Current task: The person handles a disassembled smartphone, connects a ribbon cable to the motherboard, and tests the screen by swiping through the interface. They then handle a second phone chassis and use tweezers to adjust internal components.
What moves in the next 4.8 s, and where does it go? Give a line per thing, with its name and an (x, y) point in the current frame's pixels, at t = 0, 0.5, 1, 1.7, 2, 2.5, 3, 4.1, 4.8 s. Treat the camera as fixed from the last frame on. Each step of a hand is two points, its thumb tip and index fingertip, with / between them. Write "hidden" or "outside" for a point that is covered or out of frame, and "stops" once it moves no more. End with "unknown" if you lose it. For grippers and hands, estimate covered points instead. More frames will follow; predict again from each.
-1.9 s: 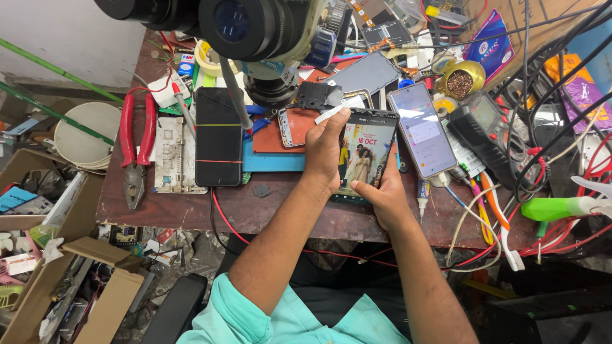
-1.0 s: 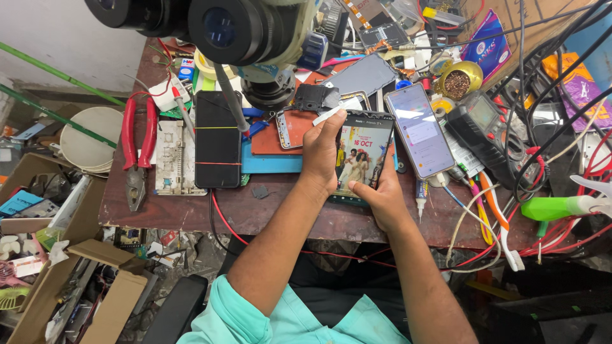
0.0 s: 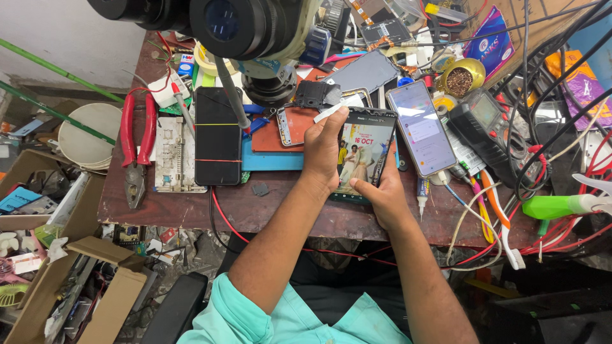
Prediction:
black smartphone with lit screen: (362, 154) (364, 142) (364, 140) (361, 138) (363, 139) (362, 139) stops
left hand: (340, 110)/(355, 115) (338, 94)/(354, 97) (336, 95)/(351, 97) (331, 94)/(346, 96) (334, 94)/(349, 96) (335, 96)/(348, 103) stops
right hand: (352, 182)/(378, 133) (385, 141)/(376, 114) (387, 135)/(372, 110) (364, 169)/(392, 107) (365, 168)/(393, 107) (362, 170)/(392, 109) (356, 169)/(389, 113) (361, 155)/(385, 110) (353, 170)/(388, 111)

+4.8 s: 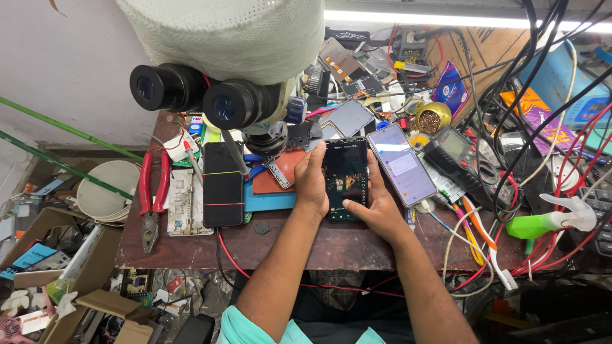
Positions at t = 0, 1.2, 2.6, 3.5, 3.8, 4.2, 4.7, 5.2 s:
right hand: (345, 206)/(370, 151) (351, 194)/(372, 150) (366, 185)/(367, 154) (373, 190)/(377, 166) (365, 194)/(370, 171) (358, 191)/(365, 165) (347, 191)/(363, 163) (359, 185)/(369, 163)

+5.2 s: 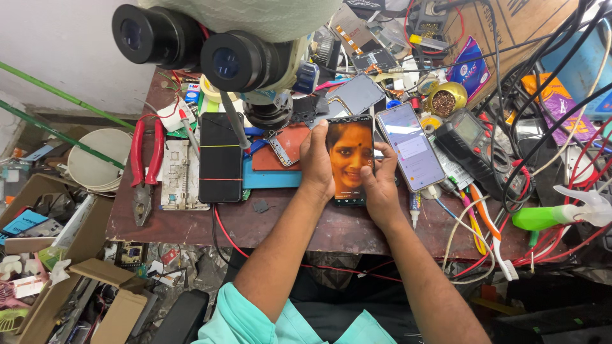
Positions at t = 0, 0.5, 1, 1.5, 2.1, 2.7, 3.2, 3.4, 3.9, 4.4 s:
black smartphone with lit screen: (350, 161) (350, 168) (350, 171) stops
left hand: (321, 122)/(336, 124) (331, 121)/(348, 128) (333, 123)/(349, 128) (335, 124)/(349, 128) (335, 122)/(350, 129) (336, 122)/(351, 127) (335, 122)/(350, 128) (337, 122)/(350, 127) stops
right hand: (364, 166)/(375, 144) (385, 157)/(373, 157) (377, 161)/(368, 162) (376, 160)/(369, 164) (377, 160)/(370, 164) (379, 160)/(372, 165) (378, 164)/(372, 160) (376, 164)/(371, 162) stops

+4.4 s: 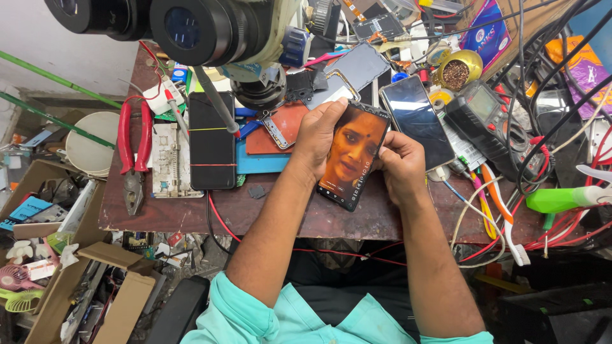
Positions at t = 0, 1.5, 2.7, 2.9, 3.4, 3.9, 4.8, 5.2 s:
left hand: (341, 100)/(353, 105) (339, 100)/(351, 105) (341, 98)/(353, 106) (340, 99)/(352, 106) (331, 95)/(344, 99) (331, 97)/(342, 107) stops
right hand: (380, 147)/(375, 147) (380, 141)/(374, 143) (380, 140)/(375, 141) (382, 140)/(376, 142) (366, 163)/(372, 125) (369, 148)/(365, 125) (359, 159)/(362, 130) (357, 159)/(361, 127)

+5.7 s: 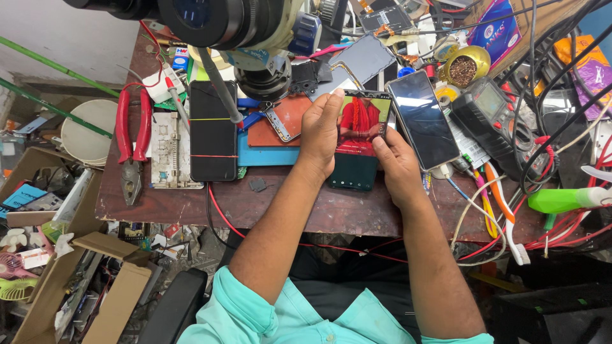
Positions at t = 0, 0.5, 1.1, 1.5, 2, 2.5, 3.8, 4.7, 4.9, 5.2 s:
left hand: (337, 91)/(348, 102) (337, 92)/(348, 105) (344, 95)/(356, 107) (346, 96)/(356, 105) (349, 97)/(359, 108) (351, 96)/(357, 112) (335, 90)/(348, 100) (329, 90)/(347, 95) stops
right hand: (375, 138)/(365, 128) (372, 143)/(366, 126) (434, 95)/(395, 75) (376, 56)/(349, 78) (377, 60)/(353, 81) (378, 60)/(351, 80) (367, 173)/(377, 133) (356, 189)/(379, 131) (363, 175)/(377, 133) (357, 187)/(376, 133)

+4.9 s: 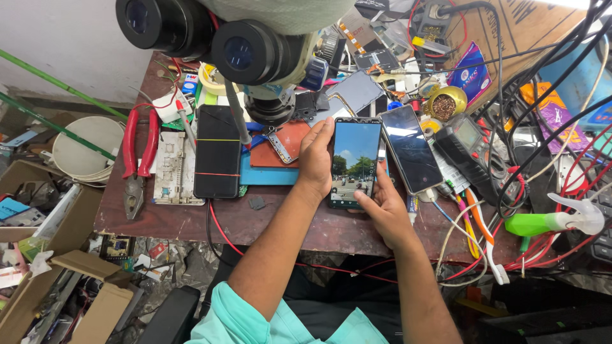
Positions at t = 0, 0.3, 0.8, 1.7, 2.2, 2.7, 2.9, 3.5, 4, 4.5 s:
black smartphone with lit screen: (355, 163) (355, 163) (356, 164) (359, 166) (360, 170) (364, 171) (365, 170) (380, 176) (350, 170) (346, 171)
small flat dark grey piece: (256, 203) (256, 203) (256, 203) (256, 203) (256, 203) (256, 203) (256, 203) hidden hidden (266, 188)
left hand: (328, 120)/(344, 124) (327, 118)/(345, 122) (330, 117)/(347, 125) (335, 123)/(349, 132) (336, 131)/(347, 142) (341, 132)/(351, 142) (346, 129)/(354, 143) (294, 201)/(280, 192) (266, 207)/(260, 210) (260, 178)/(264, 177)
right hand: (355, 198)/(368, 159) (350, 209)/(367, 159) (366, 188)/(367, 161) (365, 188)/(367, 161) (358, 202)/(365, 167) (360, 198)/(366, 167) (354, 201)/(373, 161) (348, 202)/(395, 160) (333, 200)/(375, 154) (331, 191)/(368, 162)

